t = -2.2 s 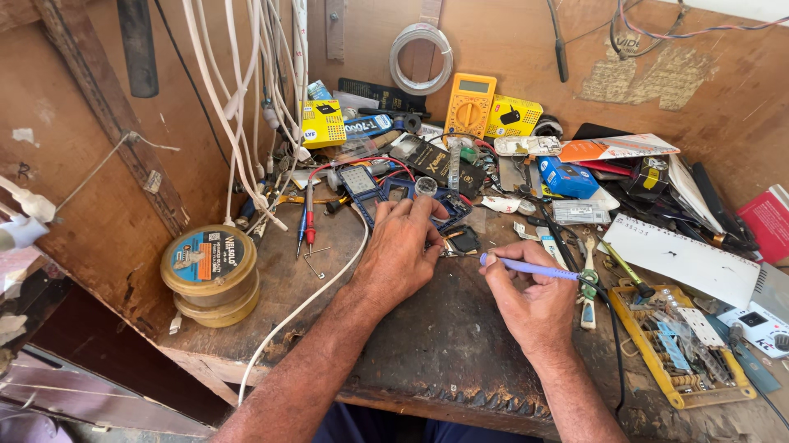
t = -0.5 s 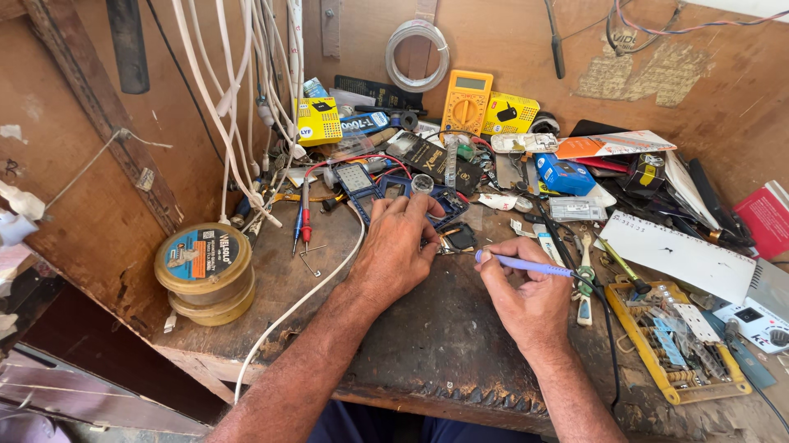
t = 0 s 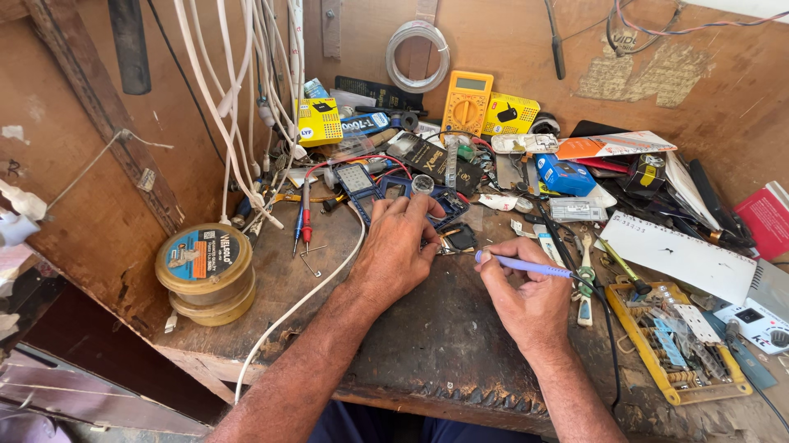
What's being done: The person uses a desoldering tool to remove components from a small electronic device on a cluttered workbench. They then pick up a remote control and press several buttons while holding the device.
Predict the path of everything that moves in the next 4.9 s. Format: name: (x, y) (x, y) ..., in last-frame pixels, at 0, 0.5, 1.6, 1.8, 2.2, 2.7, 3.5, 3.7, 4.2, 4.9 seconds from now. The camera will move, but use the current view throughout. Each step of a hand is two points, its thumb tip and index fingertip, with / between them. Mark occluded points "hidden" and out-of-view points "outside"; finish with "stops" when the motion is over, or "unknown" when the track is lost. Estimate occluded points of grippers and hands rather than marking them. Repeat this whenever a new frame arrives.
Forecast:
purple soldering iron: (524, 265) (523, 265) (523, 266) (523, 267) (523, 266) (522, 267) (527, 264) (528, 264) (544, 260) (759, 252)
left hand: (431, 247)/(436, 213) (430, 248)/(436, 212) (430, 248)/(436, 213) (430, 247)/(436, 212) (430, 248)/(436, 212) (431, 249)/(436, 214) (432, 250)/(439, 211) (433, 248)/(439, 208) (438, 228)/(435, 190) (616, 249)/(624, 173)
right hand: (484, 258)/(485, 256) (485, 258)/(486, 257) (484, 259)/(485, 257) (484, 259)/(485, 258) (484, 258)/(484, 258) (482, 259)/(484, 259) (492, 252)/(494, 246) (493, 252)/(495, 245) (505, 243)/(513, 236) (700, 229)/(712, 228)

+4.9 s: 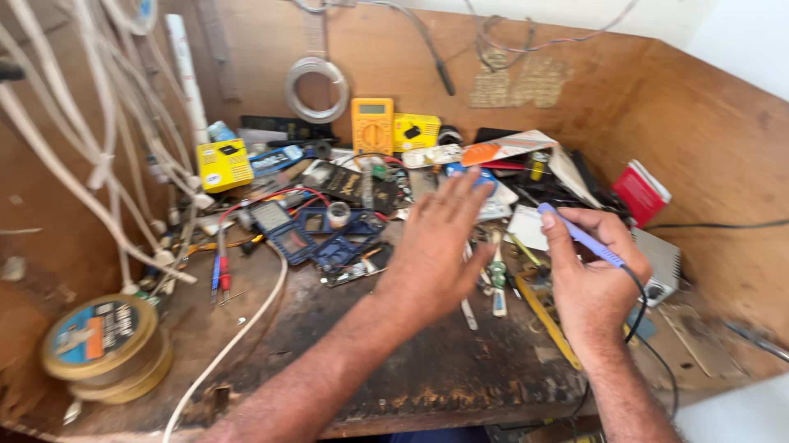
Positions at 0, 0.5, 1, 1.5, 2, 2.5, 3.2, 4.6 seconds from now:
purple soldering iron: (582, 236) (743, 320) (754, 327) (727, 316) (721, 330) hidden hidden hidden
phone circuit board with screen: (357, 267) (357, 267) (357, 267) (357, 267) (357, 267) (357, 267) (353, 272) (364, 300)
left hand: (493, 250)/(484, 184) (660, 305)/(671, 245) (641, 298)/(641, 245) (627, 278)/(625, 241) (548, 235)/(550, 201) (324, 238)/(328, 224) (327, 287)/(311, 255) (332, 262)/(325, 250)
right hand: (553, 220)/(563, 217) (719, 302)/(723, 301) (730, 309)/(734, 308) (698, 293)/(685, 319) (566, 229)/(551, 245) (401, 246)/(407, 242) (374, 268)/(369, 251) (374, 258)/(380, 251)

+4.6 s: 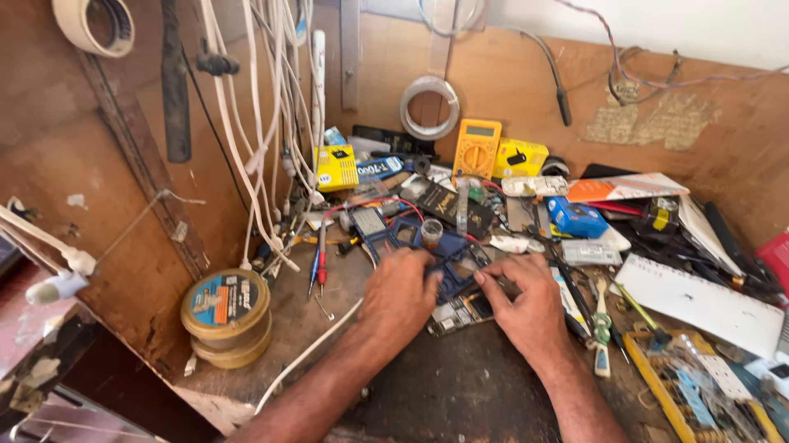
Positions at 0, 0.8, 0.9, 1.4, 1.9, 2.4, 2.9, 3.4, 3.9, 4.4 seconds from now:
phone circuit board with screen: (461, 313) (461, 313) (461, 313) (461, 313) (461, 313) (458, 315) (455, 316) (454, 303) (461, 284) (463, 278)
left hand: (437, 274)/(430, 260) (440, 273)/(439, 270) (440, 273)/(439, 270) (439, 276)/(439, 272) (437, 275)/(437, 271) (429, 264)/(428, 261) (425, 262)/(424, 260) (420, 244)/(420, 255) (418, 237)/(416, 264) (445, 261)/(435, 249)
right hand: (479, 278)/(486, 272) (466, 282)/(481, 289) (469, 280)/(481, 285) (465, 281)/(482, 289) (491, 288)/(501, 285) (457, 340)/(469, 304) (457, 336)/(462, 313) (478, 305)/(474, 295) (481, 272)/(474, 268) (523, 259)/(511, 250)

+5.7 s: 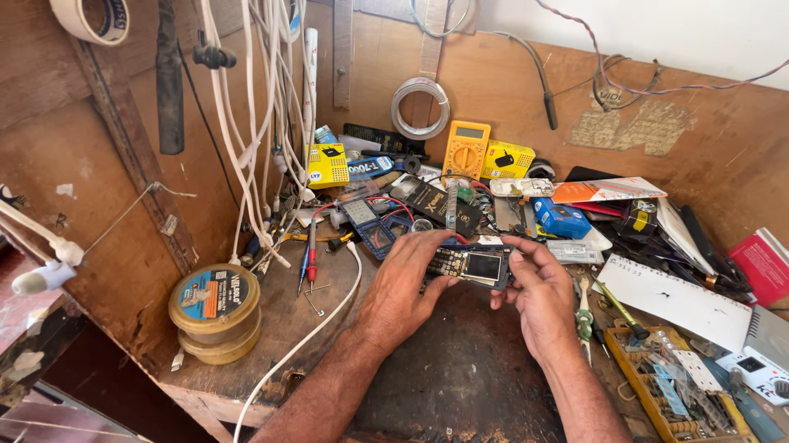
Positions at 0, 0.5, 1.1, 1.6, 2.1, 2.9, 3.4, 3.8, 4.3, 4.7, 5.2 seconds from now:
phone circuit board with screen: (466, 265) (464, 275) (456, 268) (451, 252) (472, 241) (508, 258) (533, 255) (548, 253) (547, 249) (453, 259) (449, 296)
dark blue phone housing frame: (483, 278) (483, 284) (486, 268) (487, 271) (505, 279) (521, 283) (514, 239) (528, 227) (520, 268) (443, 289) (440, 310)
left hand: (453, 283)/(448, 233) (457, 298)/(453, 255) (463, 285)/(447, 252) (462, 262)/(439, 249) (487, 249)/(456, 244) (494, 235)/(484, 231) (497, 268)/(485, 237) (475, 252)/(480, 242) (506, 249)/(517, 249) (438, 242)/(449, 253) (444, 263)/(439, 258)
right hand: (514, 255)/(502, 242) (510, 258)/(496, 246) (506, 258)/(492, 249) (508, 272)/(499, 257) (528, 279)/(529, 271) (517, 268)/(519, 270) (547, 264)/(545, 267) (564, 262)/(563, 266) (558, 264)/(558, 265) (500, 284)/(501, 273) (507, 289)/(513, 287)

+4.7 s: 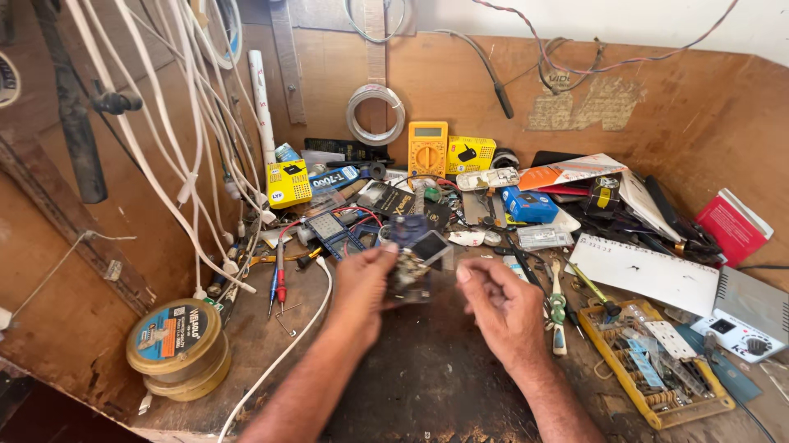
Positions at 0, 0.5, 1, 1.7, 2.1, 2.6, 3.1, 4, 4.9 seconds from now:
phone circuit board with screen: (417, 260) (417, 297) (392, 287) (395, 288) (397, 287) (441, 271) (436, 274) (414, 288) (414, 292)
dark blue phone housing frame: (407, 292) (407, 313) (398, 303) (381, 301) (381, 301) (396, 292) (393, 292) (408, 298) (409, 302)
left hand: (396, 246)/(409, 255) (404, 267)/(401, 261) (384, 313)/(350, 251) (372, 316)/(342, 246) (372, 316)/(344, 248) (374, 313)/(345, 249) (422, 315)/(404, 270) (383, 308)/(365, 245) (385, 310)/(363, 244)
right hand: (459, 280)/(460, 268) (470, 283)/(476, 280) (424, 289)/(433, 274) (391, 308)/(404, 281) (391, 305)/(417, 284) (439, 261)/(439, 254) (434, 268)/(431, 258) (413, 304)/(417, 277) (413, 306)/(419, 279)

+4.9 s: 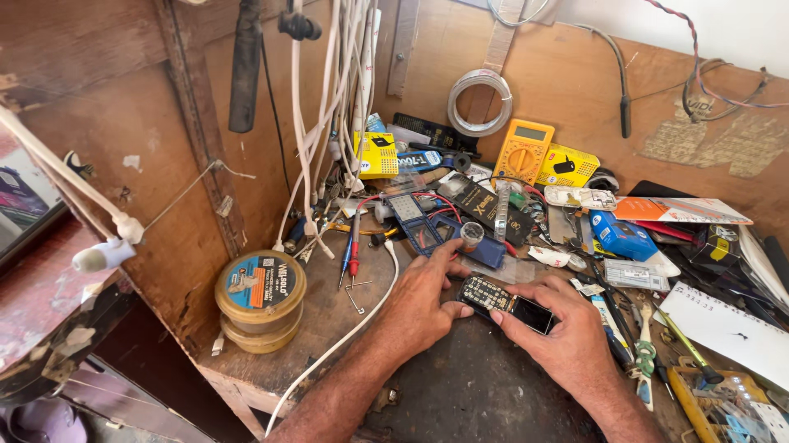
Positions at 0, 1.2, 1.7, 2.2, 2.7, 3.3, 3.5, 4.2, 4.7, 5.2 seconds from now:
left hand: (470, 315)/(462, 240) (457, 285)/(455, 242) (456, 279)/(454, 241) (452, 279)/(449, 240) (461, 283)/(455, 241) (460, 286)/(450, 240) (459, 286)/(449, 241) (458, 293)/(466, 244) stops
right hand: (501, 319)/(511, 292) (506, 318)/(513, 288) (506, 318)/(515, 284) (506, 318)/(517, 283) (507, 318)/(518, 283) (506, 318)/(518, 285) (507, 318)/(518, 285) (511, 318)/(523, 286) (513, 317)/(529, 289) (512, 320)/(530, 292)

